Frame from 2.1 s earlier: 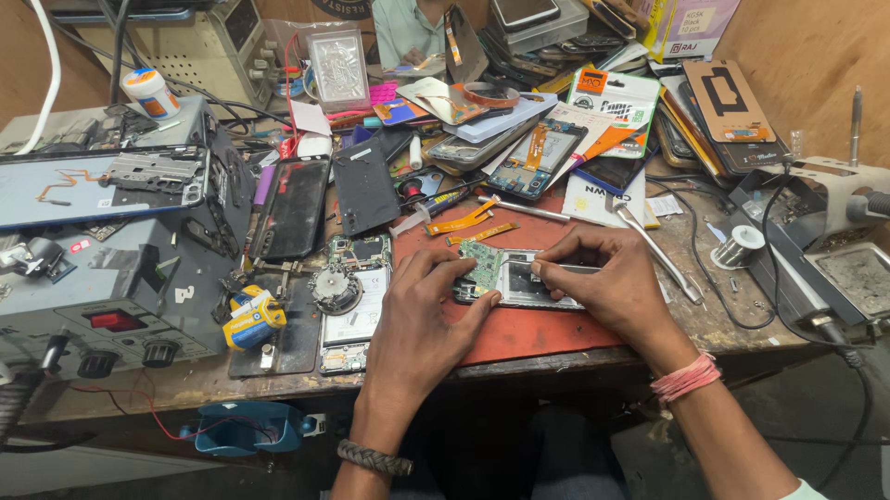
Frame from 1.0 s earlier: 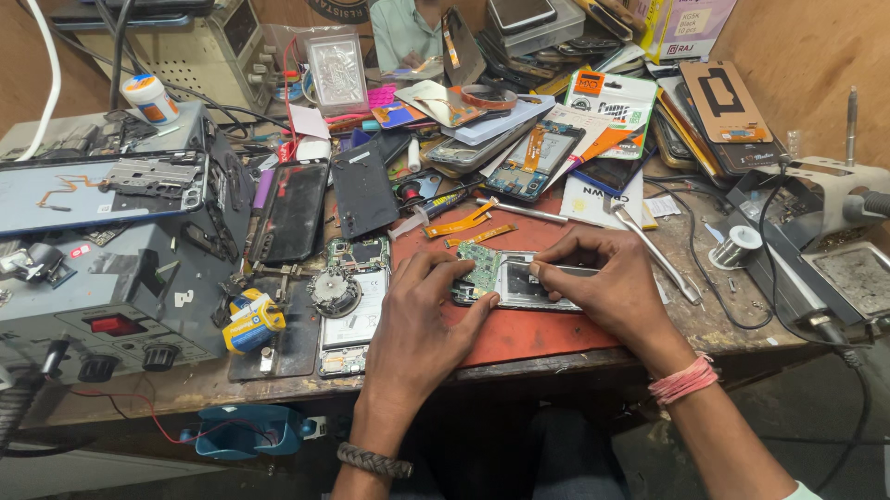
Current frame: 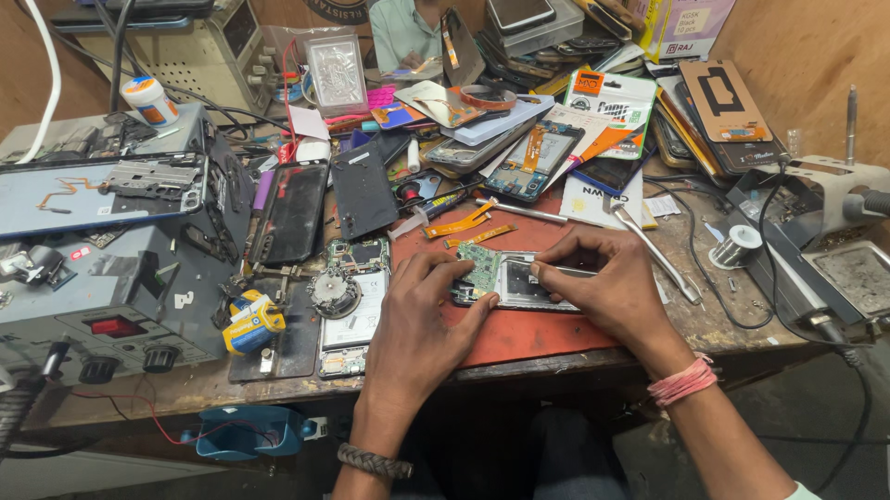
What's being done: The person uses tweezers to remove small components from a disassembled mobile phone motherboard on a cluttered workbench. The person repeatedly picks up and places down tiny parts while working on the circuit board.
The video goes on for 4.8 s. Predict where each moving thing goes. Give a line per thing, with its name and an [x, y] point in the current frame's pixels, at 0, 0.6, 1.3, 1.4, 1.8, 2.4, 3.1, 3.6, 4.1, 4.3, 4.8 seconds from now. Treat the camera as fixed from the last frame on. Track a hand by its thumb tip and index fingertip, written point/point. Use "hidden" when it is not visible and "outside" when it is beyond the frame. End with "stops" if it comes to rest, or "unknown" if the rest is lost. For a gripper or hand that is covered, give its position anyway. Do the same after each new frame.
left hand: [492, 301]/[468, 267] [481, 293]/[462, 263] [480, 285]/[467, 266] [490, 284]/[479, 272] [504, 273]/[490, 268] [454, 217]/[439, 211] [460, 293]/[455, 256] [466, 298]/[467, 277] [478, 299]/[469, 259] [484, 295]/[478, 237] [452, 304]/[472, 233]
right hand: [536, 269]/[541, 265] [538, 270]/[541, 262] [548, 257]/[558, 253] [548, 257]/[558, 251] [548, 257]/[556, 252] [548, 254]/[556, 252] [544, 251]/[550, 242] stops

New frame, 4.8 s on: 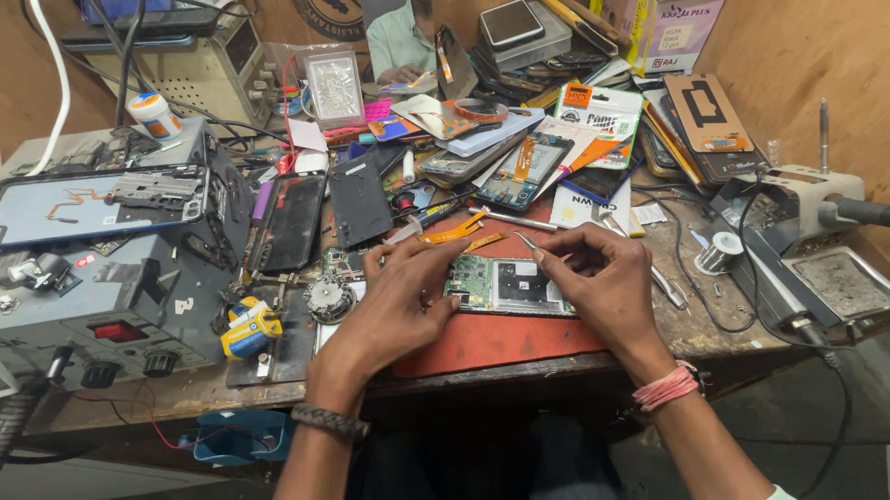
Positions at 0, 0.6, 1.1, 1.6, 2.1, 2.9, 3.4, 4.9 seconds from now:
metal tweezers: [551, 257] [551, 256] [552, 254] [550, 257] [546, 247] [592, 256] stops
left hand: [448, 308]/[467, 240] [446, 307]/[473, 279] [460, 306]/[476, 263] [467, 296]/[487, 268] [444, 299]/[467, 273] [407, 284]/[432, 262] [393, 281]/[419, 257] [451, 278]/[447, 269]
right hand: [539, 256]/[544, 247] [539, 255]/[544, 246] [541, 251]/[546, 245] [539, 250]/[542, 234] [554, 251]/[542, 233] [529, 288]/[478, 279] [531, 277]/[494, 247] [508, 287]/[513, 259]

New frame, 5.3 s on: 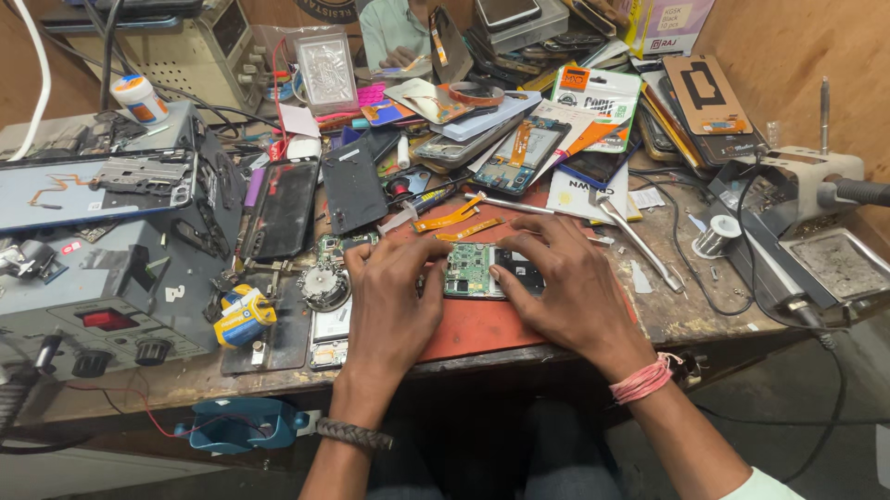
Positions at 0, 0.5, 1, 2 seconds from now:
right hand: [500, 274]/[507, 247] [499, 274]/[506, 244] [499, 275]/[506, 245] [495, 293]/[464, 257]

